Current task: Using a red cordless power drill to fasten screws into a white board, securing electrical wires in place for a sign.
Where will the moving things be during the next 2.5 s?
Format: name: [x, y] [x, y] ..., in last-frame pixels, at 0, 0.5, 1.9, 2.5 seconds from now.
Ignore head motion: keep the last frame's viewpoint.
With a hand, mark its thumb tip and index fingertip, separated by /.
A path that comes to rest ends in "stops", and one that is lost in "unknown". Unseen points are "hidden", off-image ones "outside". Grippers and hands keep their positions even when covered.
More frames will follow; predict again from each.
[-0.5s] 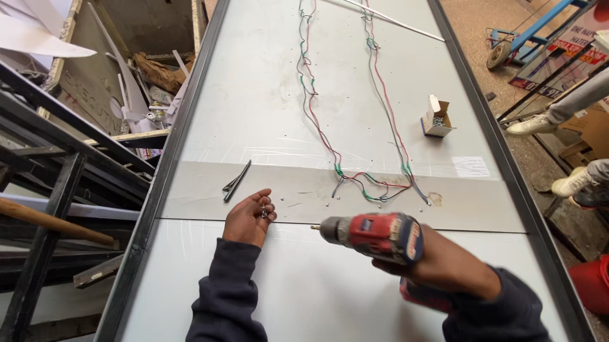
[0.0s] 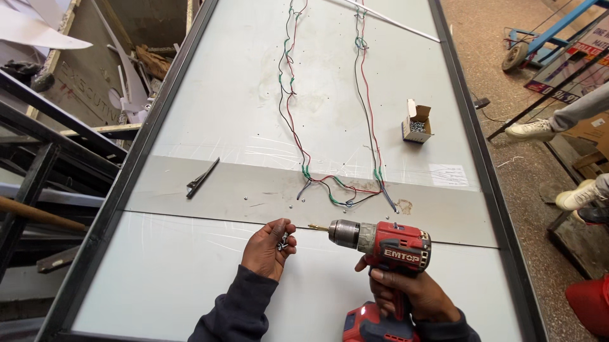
red cordless power drill: [395, 256] [380, 252] [377, 252] [494, 269]
handful of small metal screws: [283, 241] [284, 242] [300, 233] [361, 261]
left hand: [283, 221]/[287, 223] [289, 225]/[292, 219] [298, 219]/[300, 225] [357, 255]/[360, 262]
right hand: [373, 274]/[359, 270] [367, 266]/[356, 264] [362, 261]/[348, 262] [479, 287]/[461, 280]

